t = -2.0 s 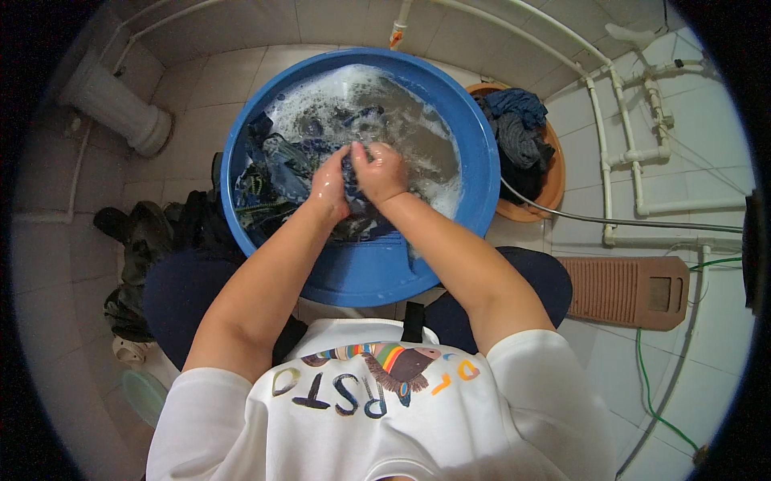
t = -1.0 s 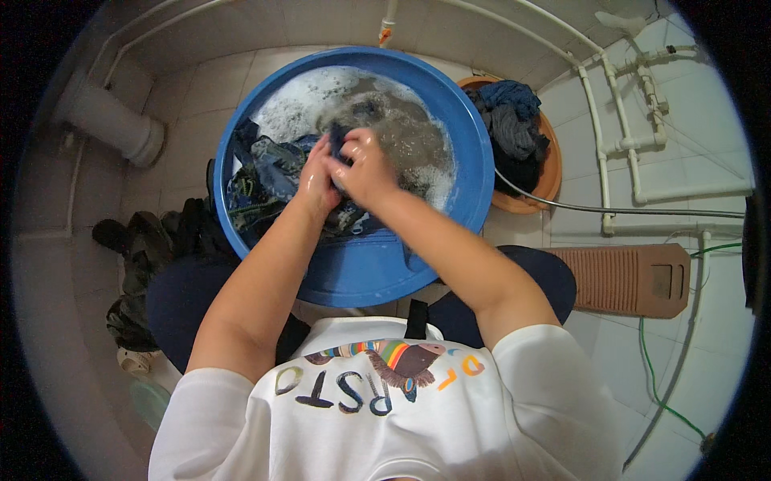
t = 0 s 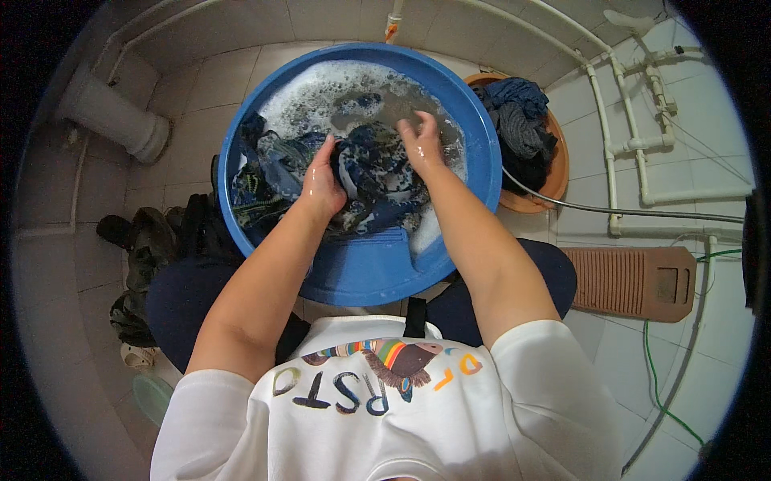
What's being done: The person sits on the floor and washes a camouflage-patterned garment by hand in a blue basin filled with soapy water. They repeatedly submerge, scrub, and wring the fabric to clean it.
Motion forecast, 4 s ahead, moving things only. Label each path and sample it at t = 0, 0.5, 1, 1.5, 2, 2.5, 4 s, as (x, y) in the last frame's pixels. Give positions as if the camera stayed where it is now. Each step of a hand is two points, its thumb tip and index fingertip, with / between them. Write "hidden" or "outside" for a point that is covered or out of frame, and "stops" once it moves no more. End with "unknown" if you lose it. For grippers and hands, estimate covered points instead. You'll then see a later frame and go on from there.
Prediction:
blue camouflage garment: (331, 174) (300, 176) (295, 174) (338, 176) (298, 172) (293, 173) (361, 137)
left hand: (338, 139)/(351, 139) (336, 139)/(341, 133) (332, 149)/(348, 149) (341, 136)/(342, 135) (330, 138)/(341, 136) (334, 147)/(348, 146) (349, 182)/(340, 167)
right hand: (395, 129)/(411, 126) (340, 153)/(352, 155) (318, 166)/(329, 173) (396, 131)/(410, 131) (336, 151)/(353, 146) (332, 155)/(340, 162) (440, 47)/(429, 45)

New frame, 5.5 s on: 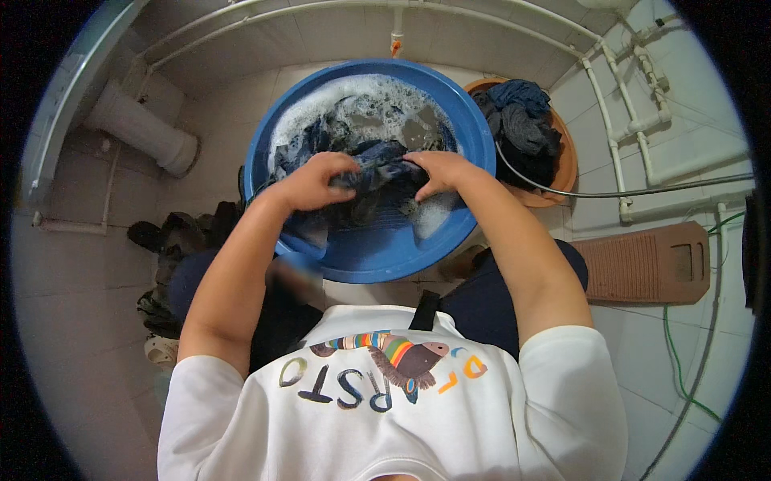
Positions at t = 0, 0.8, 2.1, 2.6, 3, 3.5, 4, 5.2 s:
blue camouflage garment: (359, 168) (351, 173) (358, 173) (323, 166) (324, 168) (358, 171) (321, 169) (344, 167)
left hand: (348, 190)/(353, 160) (333, 140)/(348, 142) (355, 147)/(359, 143) (337, 145)/(356, 143) (350, 155)/(362, 153) (363, 153)/(363, 147) (350, 152)/(359, 145) (360, 144)/(379, 153)
right hand: (418, 191)/(413, 159) (409, 137)/(415, 142) (425, 159)/(437, 164) (328, 186)/(341, 181) (337, 167)/(351, 172) (422, 148)/(432, 154) (363, 176)/(369, 168) (399, 124)/(407, 137)

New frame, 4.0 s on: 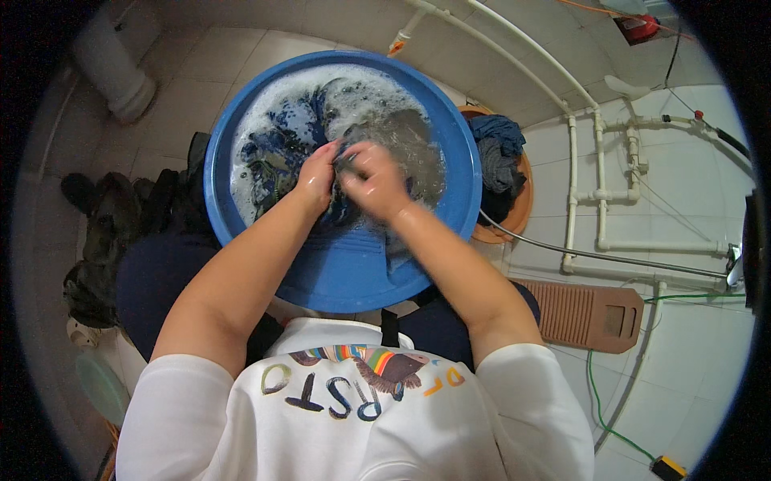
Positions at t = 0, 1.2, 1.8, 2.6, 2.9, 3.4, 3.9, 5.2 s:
blue camouflage garment: (301, 156) (324, 160) (319, 157) (303, 160) (305, 156) (339, 161) (330, 159) (326, 161)
left hand: (336, 145)/(347, 141) (352, 142)/(366, 156) (363, 163)/(358, 145) (333, 156)/(349, 163) (336, 159)/(351, 166) (356, 134)/(356, 135) (360, 151)/(344, 139) (342, 137)/(350, 152)
right hand: (349, 179)/(358, 172) (397, 133)/(397, 147) (392, 157)/(403, 155) (315, 188)/(328, 192) (344, 168)/(350, 179) (401, 155)/(410, 154) (402, 180)/(411, 176) (395, 132)/(403, 142)

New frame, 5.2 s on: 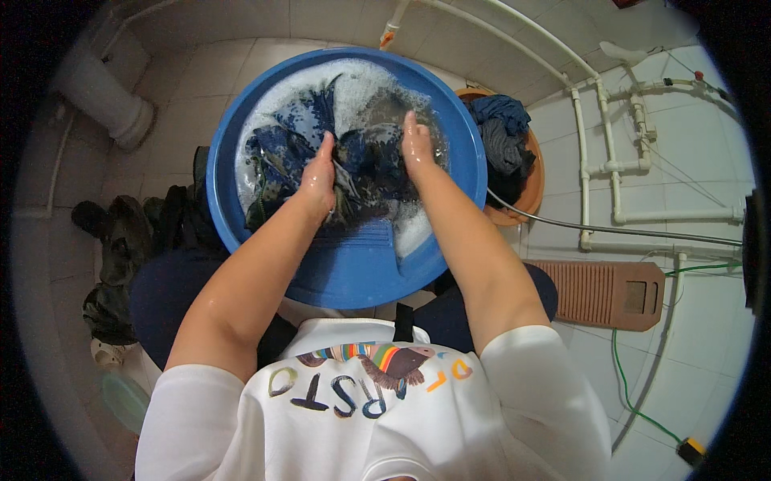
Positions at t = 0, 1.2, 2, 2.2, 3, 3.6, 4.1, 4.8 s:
blue camouflage garment: (325, 159) (302, 159) (329, 161) (331, 162) (311, 153) (328, 162) (300, 151) (302, 151)
left hand: (337, 133)/(348, 148) (333, 154)/(341, 151) (350, 142)/(354, 148) (353, 151)/(344, 139) (334, 148)/(346, 152) (351, 147)/(348, 142) (324, 140)/(340, 137) (333, 147)/(346, 153)
right hand: (391, 122)/(401, 131) (328, 163)/(348, 168) (396, 134)/(406, 146) (397, 170)/(406, 169) (341, 151)/(351, 162) (391, 145)/(403, 147) (321, 193)/(337, 187) (349, 150)/(359, 160)

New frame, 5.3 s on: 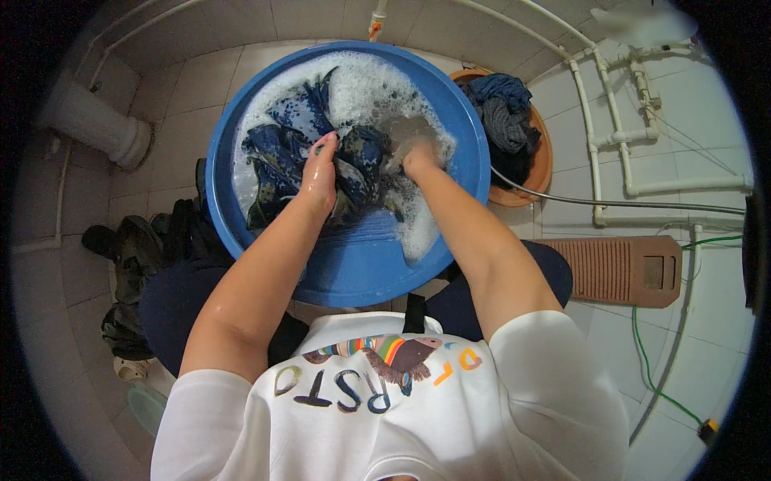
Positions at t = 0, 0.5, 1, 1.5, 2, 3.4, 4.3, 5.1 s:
blue camouflage garment: (313, 154) (294, 157) (300, 157) (317, 153) (314, 151) (305, 156) (297, 151) (295, 155)
left hand: (336, 134)/(338, 132) (338, 141)/(352, 142) (338, 144)/(352, 146) (348, 132)/(360, 144) (333, 138)/(333, 137) (340, 146)/(358, 150) (336, 148)/(353, 145) (331, 157)/(351, 159)
right hand: (395, 151)/(402, 145) (325, 166)/(334, 169) (339, 139)/(351, 149) (384, 119)/(396, 128) (392, 127)/(401, 129) (361, 127)/(374, 138) (306, 223)/(321, 215) (314, 186)/(327, 187)

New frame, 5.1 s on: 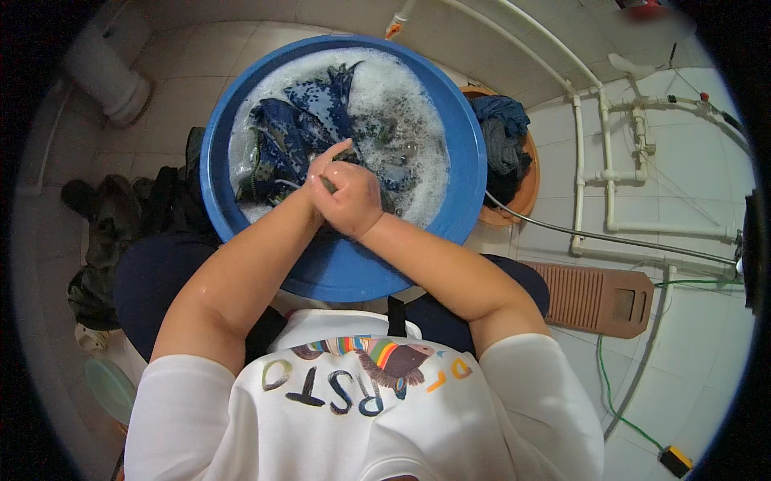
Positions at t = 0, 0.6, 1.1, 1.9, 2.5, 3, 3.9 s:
blue camouflage garment: (304, 138) (317, 138) (306, 135) (308, 133) (325, 140) (318, 140) (316, 139)
left hand: (338, 147)/(357, 154) (344, 134)/(334, 131) (330, 145)/(348, 147) (338, 140)/(355, 143) (314, 109)/(285, 65) (277, 120)/(267, 113) (342, 134)/(351, 147)
right hand: (320, 173)/(331, 176) (383, 150)/(397, 145) (321, 170)/(334, 167) (326, 162)/(337, 174) (371, 173)/(387, 153) (422, 127)/(419, 116) (397, 175)/(406, 151)

